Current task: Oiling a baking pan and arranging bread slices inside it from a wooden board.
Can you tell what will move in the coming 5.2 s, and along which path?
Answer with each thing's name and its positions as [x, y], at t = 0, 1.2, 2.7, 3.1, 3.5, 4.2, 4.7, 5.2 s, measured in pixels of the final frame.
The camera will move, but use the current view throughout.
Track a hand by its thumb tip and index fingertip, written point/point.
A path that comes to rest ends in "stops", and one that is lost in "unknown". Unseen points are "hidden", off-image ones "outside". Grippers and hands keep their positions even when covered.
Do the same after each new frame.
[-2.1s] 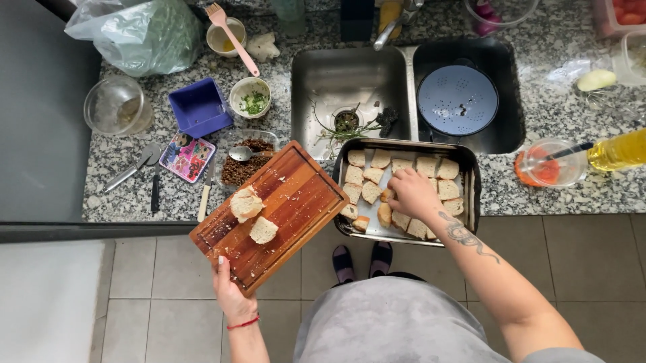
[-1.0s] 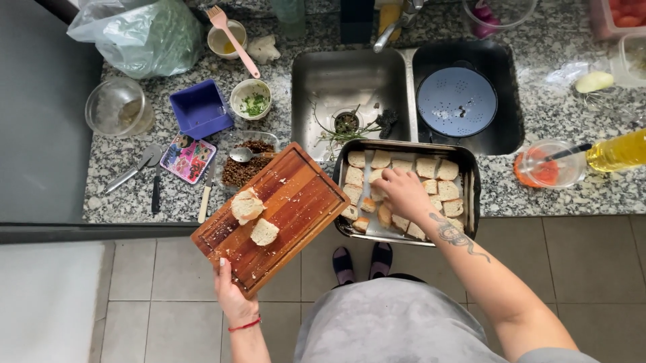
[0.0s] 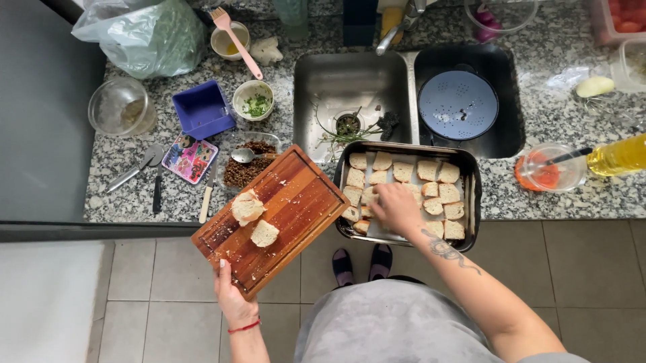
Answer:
wooden cutting board: [270, 221] [312, 207] [279, 217] [278, 218] [292, 216] [296, 217] [287, 216] [289, 215]
bread slice: [264, 234] [303, 223] [409, 170] [393, 168] [394, 167] stops
small bread slice: [246, 207] [292, 191] [256, 202] [256, 203] [277, 199] [374, 179] [390, 181] [392, 178]
left hand: [222, 260]/[223, 249] [260, 236]/[258, 231] [232, 254]/[233, 244] [231, 254]/[231, 245] [249, 249]/[249, 238] [248, 250]/[248, 242] [237, 252]/[238, 243] [241, 250]/[240, 242]
right hand: [371, 199]/[375, 196] [308, 232]/[313, 218] [413, 174]/[402, 169] [394, 176]/[391, 171] [334, 186]/[332, 170] [366, 187]/[374, 175] [392, 189]/[393, 182] [405, 192]/[406, 180]

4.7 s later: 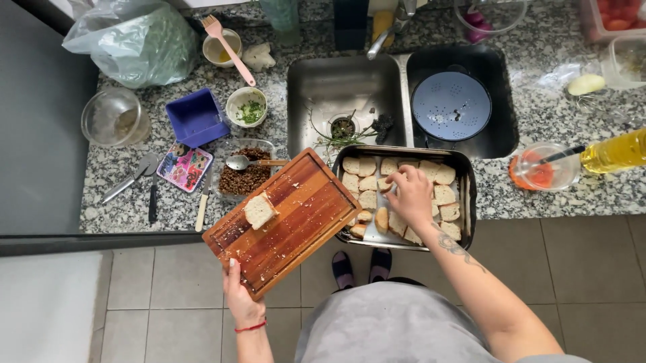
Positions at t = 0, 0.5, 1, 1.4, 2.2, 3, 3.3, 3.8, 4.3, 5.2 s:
wooden cutting board: [282, 222] [284, 222] [304, 218] [323, 221] [283, 223] [284, 223] [284, 222] [290, 222] [282, 225] [289, 220]
bread slice: [258, 211] [262, 209] [281, 206] [298, 210] [391, 198] stops
left hand: [233, 260]/[233, 250] [236, 258]/[236, 250] [253, 253]/[255, 244] [269, 250]/[270, 242] [234, 259]/[234, 252] [236, 258]/[235, 250] [236, 257]/[236, 248] [240, 256]/[239, 245] [235, 260]/[234, 251] [240, 254]/[240, 245]
right hand: [387, 192]/[388, 185] [400, 195]/[400, 183] [358, 185]/[359, 174] [299, 224]/[306, 209] [391, 195]/[392, 188] [394, 219]/[390, 210] [392, 231]/[389, 222] [380, 233]/[370, 228] [394, 228]/[394, 223] [417, 222]/[417, 222]

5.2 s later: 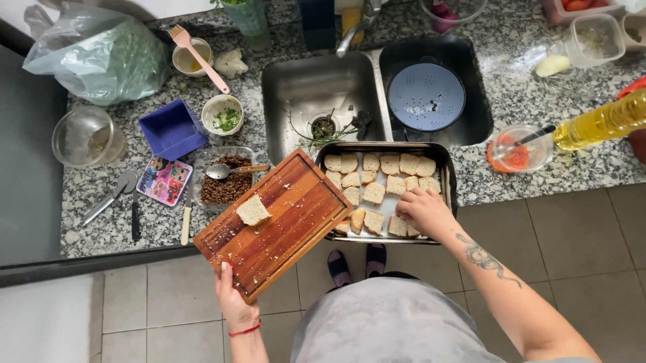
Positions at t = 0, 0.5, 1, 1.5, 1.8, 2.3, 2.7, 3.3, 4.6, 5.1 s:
wooden cutting board: [273, 225] [275, 224] [282, 223] [311, 225] [289, 226] [277, 225] [278, 226] [277, 228] [266, 228] [257, 236]
square bread slice: [252, 211] [255, 210] [260, 208] [293, 214] [354, 186] [391, 201] stops
left hand: [225, 263]/[224, 254] [226, 262]/[227, 253] [232, 260]/[233, 250] [258, 254]/[259, 243] [240, 259]/[240, 249] [230, 261]/[228, 253] [230, 263]/[228, 253] [229, 265]/[228, 255] [220, 267]/[219, 256] [211, 278]/[213, 269]
right hand: [401, 214]/[401, 214] [395, 186]/[389, 181] [382, 191]/[376, 183] [293, 223]/[296, 211] [349, 195]/[348, 186] [399, 197]/[400, 187] [406, 209]/[403, 199] [410, 200]/[413, 192] [414, 185]/[413, 180] [370, 219]/[367, 215]

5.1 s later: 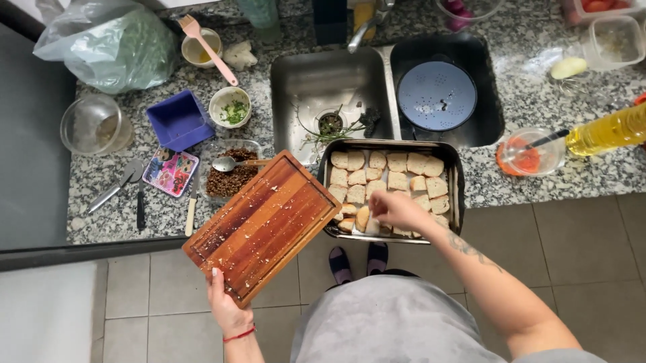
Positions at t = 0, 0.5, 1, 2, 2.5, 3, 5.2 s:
wooden cutting board: [261, 228] [261, 226] [260, 226] [182, 243] [113, 271] [130, 225] hidden
black metal baking pan: [391, 192] [391, 192] [391, 192] [391, 192] [391, 192] [391, 192] [379, 230]
orange cloth: [270, 178] [270, 178] [270, 178] [270, 178] [244, 210] [284, 292] [312, 300]
bread slice: [378, 159] [378, 159] [378, 159] [378, 159] [378, 159] [378, 159] [362, 195]
small bread slice: [373, 173] [373, 173] [373, 173] [373, 173] [373, 173] [373, 173] [362, 209]
bread slice: [376, 189] [376, 189] [376, 189] [376, 189] [376, 189] [376, 189] [370, 225]
square bread slice: [399, 198] [399, 198] [399, 198] [399, 198] [399, 198] [399, 198] [388, 231]
bread slice: [376, 222] [373, 225] [373, 225] [376, 223] [376, 223] [376, 223] [375, 264]
golden bread crust piece: [362, 218] [362, 218] [362, 218] [362, 218] [362, 218] [362, 218] [364, 253]
bread slice: [355, 194] [355, 194] [355, 194] [355, 194] [355, 194] [355, 194] [352, 233]
left hand: [214, 268]/[216, 259] [214, 267]/[216, 255] [213, 267]/[213, 257] [142, 308]/[149, 290] [76, 328]/[68, 307] [61, 251]/[97, 237] unknown
right hand: [375, 216]/[373, 211] [376, 218]/[373, 215] [379, 218]/[377, 221] [380, 264]/[379, 270] [271, 178]/[281, 187] [329, 283]/[336, 282] [354, 273]/[358, 266]

